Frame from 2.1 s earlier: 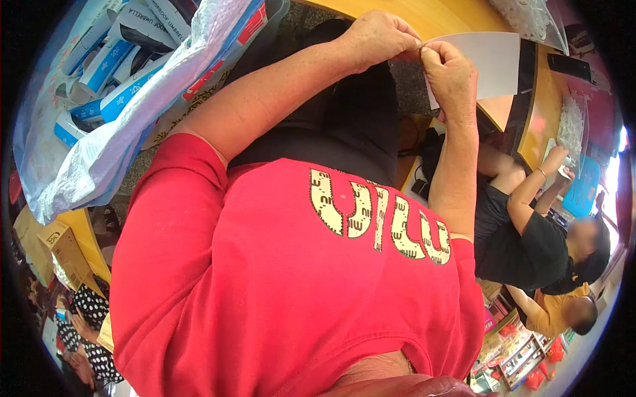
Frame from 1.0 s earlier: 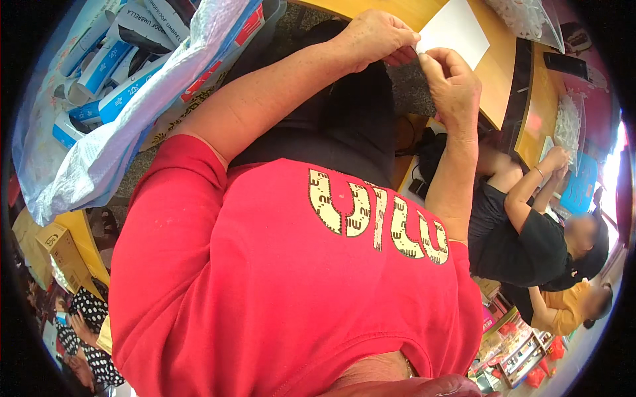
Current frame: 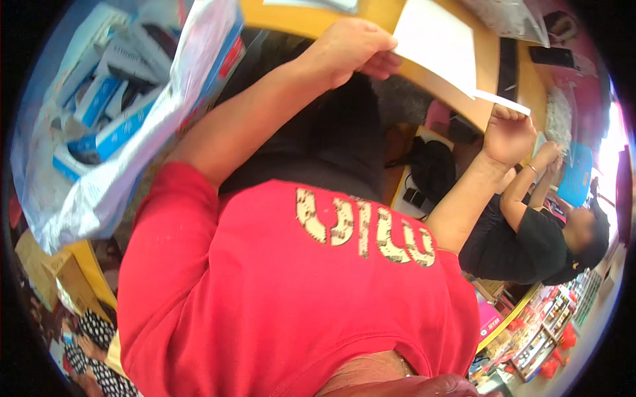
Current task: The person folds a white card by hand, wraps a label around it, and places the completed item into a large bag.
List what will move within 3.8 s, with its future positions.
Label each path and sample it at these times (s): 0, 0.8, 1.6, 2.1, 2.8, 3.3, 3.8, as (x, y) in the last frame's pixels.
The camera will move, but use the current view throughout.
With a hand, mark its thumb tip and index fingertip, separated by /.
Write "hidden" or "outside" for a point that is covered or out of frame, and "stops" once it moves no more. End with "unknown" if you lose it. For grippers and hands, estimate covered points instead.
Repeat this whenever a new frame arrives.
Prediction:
white printed umbrella sleeve card: (437, 42) (416, 16) (420, 19) (414, 90) (397, 106) (387, 122) (415, 90)
white adhesive backing strip: (502, 101) (456, 65) (512, 17) hidden hidden hidden hidden
left hand: (394, 42)/(397, 51) (373, 15)/(377, 23) (377, 22)/(378, 32) (357, 38)/(378, 67) (363, 85)/(379, 58) (368, 78)/(373, 84) (381, 84)/(398, 82)
right hand: (531, 121)/(528, 120) (461, 71)/(458, 53) (519, 21)/(516, 12) (427, 126)/(429, 113) (426, 140)/(434, 135) (405, 161)/(411, 156) (450, 108)/(449, 102)

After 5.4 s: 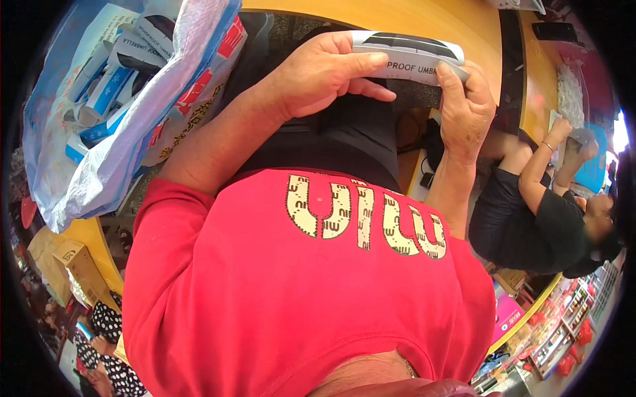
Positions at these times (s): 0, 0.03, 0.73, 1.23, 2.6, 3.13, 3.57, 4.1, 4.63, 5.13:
white printed umbrella sleeve card: (409, 57) (409, 56) (401, 54) (398, 64) (63, 74) hidden hidden hidden hidden hidden
white printed umbrella sleeve card: outside outside outside outside outside outside outside outside (432, 29) (436, 18)
left hand: (382, 53)/(404, 50) (383, 53)/(404, 50) (367, 40)/(388, 41) unknown
right hand: (441, 68)/(445, 69) (442, 68)/(445, 68) (429, 74)/(445, 79) (443, 80)/(457, 53) (438, 33)/(430, 23) (433, 28)/(429, 22) (435, 34)/(429, 29) (433, 33)/(428, 27) (492, 67)/(493, 65) (499, 40)/(500, 30)

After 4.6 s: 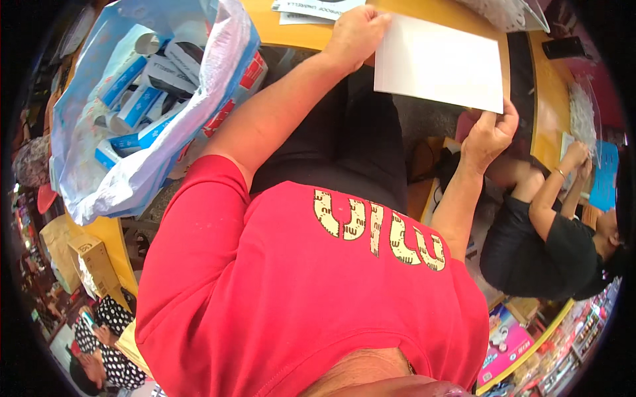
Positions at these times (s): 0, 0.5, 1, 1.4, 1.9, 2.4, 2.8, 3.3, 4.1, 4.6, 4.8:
left hand: (389, 18)/(388, 29) (401, 13)/(401, 24) (399, 11)/(406, 21) (401, 55)/(399, 56) (382, 84)/(385, 91) (385, 82)/(393, 87) (383, 84)/(387, 87) (384, 86)/(385, 85) (380, 81)/(386, 87) stops
right hand: (497, 98)/(498, 95) (501, 71)/(502, 61) (411, 68)/(417, 52) (422, 62)/(435, 52) (399, 89)/(416, 61) (399, 85)/(400, 78) (395, 82)/(398, 85) (394, 83)/(399, 85) (393, 82)/(398, 84) (406, 78)/(406, 77) (408, 77)/(408, 74)

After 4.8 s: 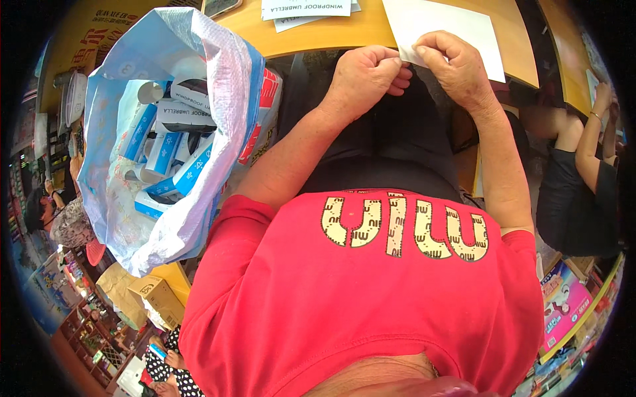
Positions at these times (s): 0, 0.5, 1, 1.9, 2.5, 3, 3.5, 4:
white printed umbrella sleeve card: (444, 35) (437, 27) (437, 27) (439, 26) (441, 68) (442, 91) (441, 64) (456, 59)
left hand: (399, 60)/(407, 64) (400, 46)/(411, 55) (392, 43)/(399, 49) (415, 42)/(418, 50) (412, 63)/(426, 45) (365, 42)/(406, 86) (409, 36)/(423, 44) (420, 80)/(444, 63)

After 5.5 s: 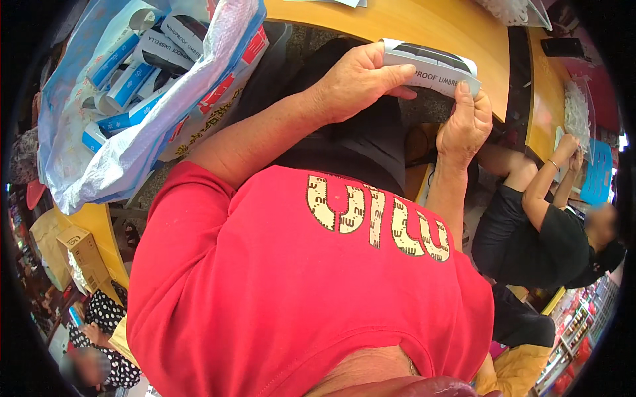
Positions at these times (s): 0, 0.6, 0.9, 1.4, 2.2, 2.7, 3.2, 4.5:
white printed umbrella sleeve card: (429, 68) (427, 67) (427, 66) (424, 68) (416, 68) (411, 65) (423, 73) hidden
left hand: (411, 68)/(425, 61) (402, 58)/(419, 55) (401, 56)/(417, 51) (399, 57)/(415, 52) (399, 60)/(413, 58) (395, 46)/(396, 45) (403, 51)/(394, 61) outside
right hand: (465, 85)/(459, 80) (463, 85)/(455, 82) (461, 85)/(457, 83) (466, 83)/(478, 76) (460, 74)/(459, 66) (449, 77)/(440, 79) (468, 72)/(452, 75) (469, 43)/(463, 44)

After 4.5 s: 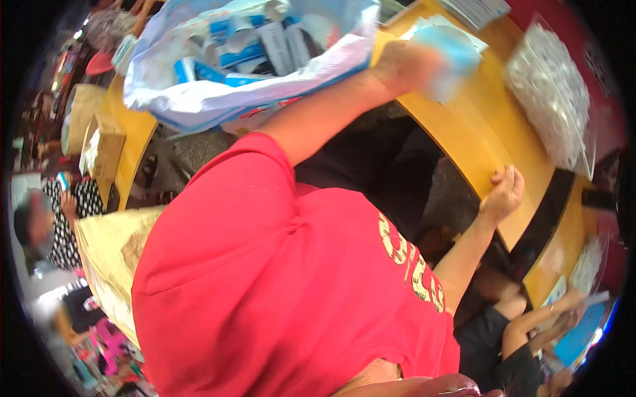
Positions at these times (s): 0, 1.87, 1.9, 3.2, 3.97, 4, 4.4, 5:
white printed umbrella sleeve card: (445, 58) (489, 170) stops
left hand: (439, 60)/(433, 60) (464, 122)/(465, 128) (464, 123)/(466, 128) (464, 129)/(462, 133) stops
right hand: (511, 167)/(505, 166) (469, 130)/(470, 134) (470, 130)/(470, 134) (468, 139)/(465, 139) stops

